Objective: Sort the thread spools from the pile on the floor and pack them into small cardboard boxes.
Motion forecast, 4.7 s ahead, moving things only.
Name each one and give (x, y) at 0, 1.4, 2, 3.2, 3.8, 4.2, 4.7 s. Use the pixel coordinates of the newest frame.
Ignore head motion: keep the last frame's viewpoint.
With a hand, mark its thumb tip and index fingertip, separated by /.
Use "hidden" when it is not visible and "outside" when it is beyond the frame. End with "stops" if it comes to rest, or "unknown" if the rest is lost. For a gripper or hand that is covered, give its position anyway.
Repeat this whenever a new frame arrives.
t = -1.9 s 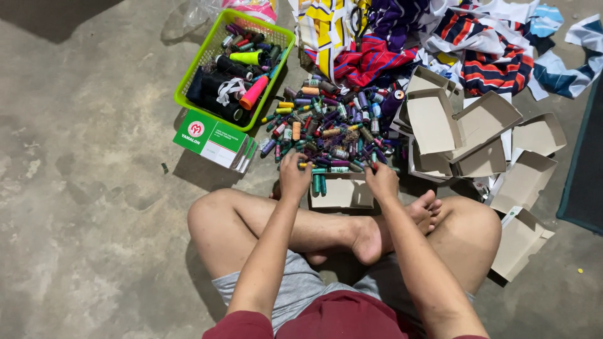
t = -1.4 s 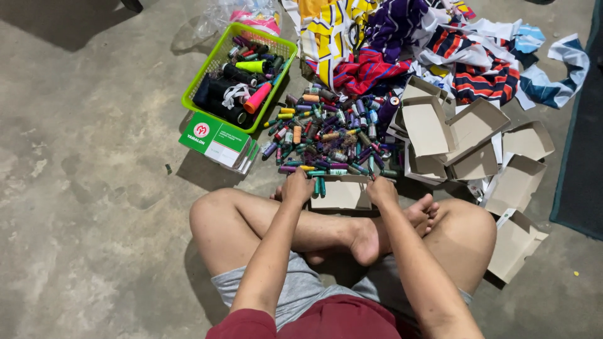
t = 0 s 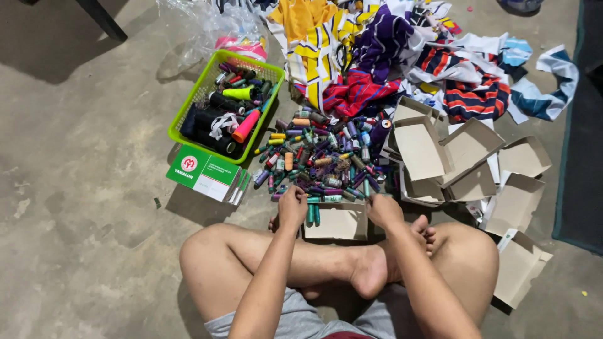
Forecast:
thread snips: (370, 197) (363, 195) (365, 196) (362, 200) (366, 193) (369, 189) (373, 182)
teal thread spool: (313, 200) (311, 199) (308, 196) (328, 222) (320, 217) stops
left hand: (304, 196)/(302, 196) (308, 202)/(304, 199) (305, 204)/(302, 197) (327, 228)/(328, 218) (310, 218)/(311, 195) (320, 227)/(325, 212) (316, 202)/(316, 194)
right hand: (368, 203)/(369, 204) (360, 200)/(360, 196) (361, 200)/(366, 198) (360, 204)/(363, 203) (364, 212)/(370, 210) (366, 208)/(368, 207) (370, 184)/(370, 168)

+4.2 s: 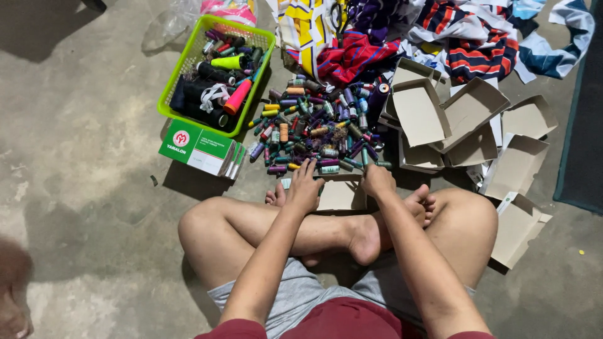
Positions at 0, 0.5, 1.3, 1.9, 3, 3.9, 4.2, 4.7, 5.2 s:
thread snips: (366, 157) (369, 150) (368, 154) (366, 157) (367, 152) (367, 151) (377, 148) (382, 157) (395, 152)
teal thread spool: hidden hidden hidden hidden hidden hidden (354, 130) (357, 143) (370, 136)
left hand: (318, 198)/(322, 184) (313, 173)/(312, 166) (313, 160)/(311, 157) (343, 160)/(350, 150) (320, 124)/(318, 111) (344, 155)/(346, 133) (350, 143)/(356, 114) (355, 157)/(353, 118) (340, 139)/(344, 138)
right hand: (364, 178)/(367, 176) (366, 152)/(366, 135) (365, 161)/(370, 160) (365, 164)/(372, 157) (364, 156)/(371, 151) (364, 155)/(370, 149) (371, 145)/(372, 142) (362, 155)/(361, 151) (373, 148)/(374, 144)

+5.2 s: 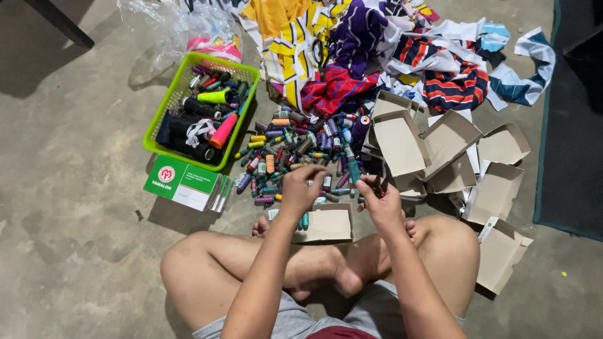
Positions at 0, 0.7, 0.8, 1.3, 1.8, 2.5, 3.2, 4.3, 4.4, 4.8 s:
thread snips: (380, 186) (383, 187) (384, 186) (420, 181) (401, 191) (386, 210) (367, 215) (368, 219) (375, 216) (391, 203)
teal thread spool: (354, 170) (347, 174) (347, 171) (391, 160) (360, 177) (340, 201) (326, 203) (324, 211) (327, 209) (342, 187)
left hand: (326, 172)/(329, 172) (326, 178)/(331, 176) (327, 180)/(333, 178) (296, 168)/(300, 167) (348, 189)/(343, 164) (303, 171)/(293, 147) (294, 181)/(299, 170) (337, 212)/(341, 197) (339, 210)/(342, 197) (337, 233)/(314, 245)
right hand: (358, 182)/(359, 177) (352, 185)/(359, 177) (352, 182)/(359, 176) (393, 171)/(399, 167) (367, 186)/(372, 179) (353, 207)/(355, 196) (339, 208)/(338, 200) (338, 212)/(335, 203) (342, 210)/(340, 200) (354, 194)/(357, 184)

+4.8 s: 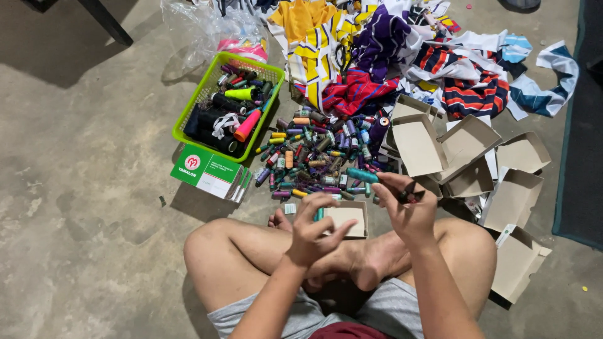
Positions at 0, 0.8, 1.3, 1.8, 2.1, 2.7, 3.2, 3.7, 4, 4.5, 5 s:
thread snips: (410, 194) (395, 219) (394, 211) (377, 228) (378, 231) (383, 234) (384, 234) (389, 245) (399, 255) (396, 198) (347, 197)
teal thread spool: (363, 176) (351, 198) (347, 195) (355, 205) (357, 210) (363, 215) (364, 221) (370, 228) (364, 217) (354, 214) (338, 216)
left hand: (356, 220)/(333, 231) (348, 209)/(345, 188) (344, 209)/(342, 186) (353, 222)/(351, 193) (355, 229)/(355, 203) (360, 232)/(363, 203) (362, 238)/(367, 210) (364, 245)/(368, 221) (359, 235)/(359, 210) (354, 226)/(356, 203) (303, 197)/(301, 191)
right hand: (374, 184)/(377, 174) (361, 199)/(361, 203) (377, 213)/(382, 195) (381, 212)/(361, 242) (383, 217)/(366, 248) (376, 214)/(397, 261) (378, 210)/(392, 254) (380, 225)/(383, 260) (401, 237)/(385, 262) (369, 199)/(364, 199) (339, 206)/(342, 210)

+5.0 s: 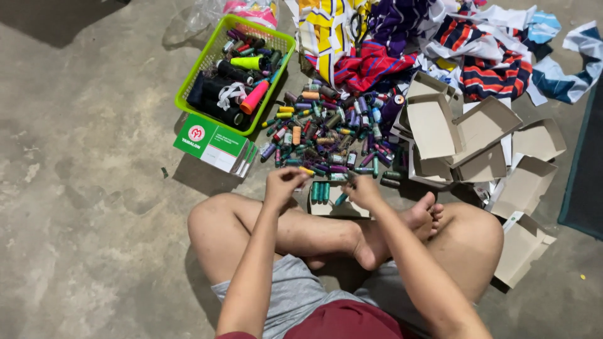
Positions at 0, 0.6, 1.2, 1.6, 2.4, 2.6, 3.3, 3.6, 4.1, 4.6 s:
thread snips: (351, 179) (347, 185) (345, 181) (355, 178) (356, 174) (355, 173) (355, 172) (339, 179) (343, 171) (347, 169)
teal thread spool: (293, 162) (293, 162) (293, 162) (293, 162) (293, 162) (297, 164) (294, 157) (323, 168) (325, 175) (326, 175)
left hand: (309, 176)/(306, 171) (306, 174)/(304, 173) (307, 177)/(308, 174) (305, 178)/(307, 174) (289, 168)/(288, 158) (295, 165)/(292, 164) (290, 166)/(286, 160) (321, 174)/(318, 170) (323, 180)/(322, 164) (320, 182)/(321, 170)
right hand: (343, 187)/(346, 191) (339, 194)/(344, 203) (338, 188)/(340, 195) (350, 185)/(348, 193) (352, 180)/(347, 183) (349, 179)/(346, 181) (347, 177)/(346, 175) (327, 185)/(332, 160) (325, 177)/(327, 164) (336, 168)/(336, 166)

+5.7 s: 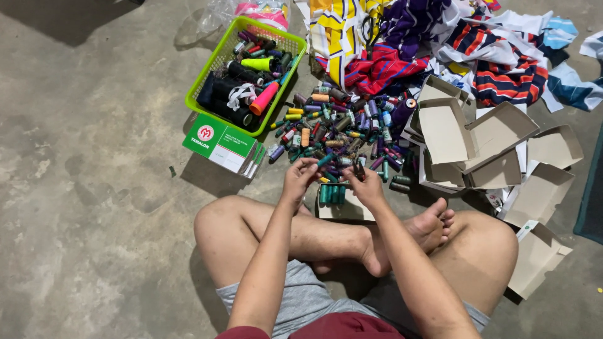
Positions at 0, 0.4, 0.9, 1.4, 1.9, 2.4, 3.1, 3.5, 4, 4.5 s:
thread snips: (359, 170) (359, 172) (360, 174) (358, 175) (360, 176) (373, 171) (359, 179) (373, 193) (380, 202) (377, 245)
teal thread spool: (324, 160) (307, 153) (336, 172) (337, 173) (319, 158) (326, 162) (311, 149) (339, 186) (335, 185) (328, 214)
left hand: (316, 166)/(318, 160) (300, 158)/(306, 154) (326, 169)/(329, 168) (333, 175)/(336, 169) (314, 162)/(317, 160) (321, 163)/(320, 157) (300, 153)/(300, 150) (328, 183)/(332, 177) (339, 190)/(329, 168) (343, 216)/(337, 199)
right hand: (344, 172)/(343, 170) (377, 166)/(417, 149) (341, 175)/(341, 165) (340, 176)/(339, 174) (342, 177)/(339, 174) (356, 168)/(351, 167) (349, 185)/(356, 172) (345, 192)/(344, 175) (346, 196)/(349, 184) (338, 228)/(338, 222)

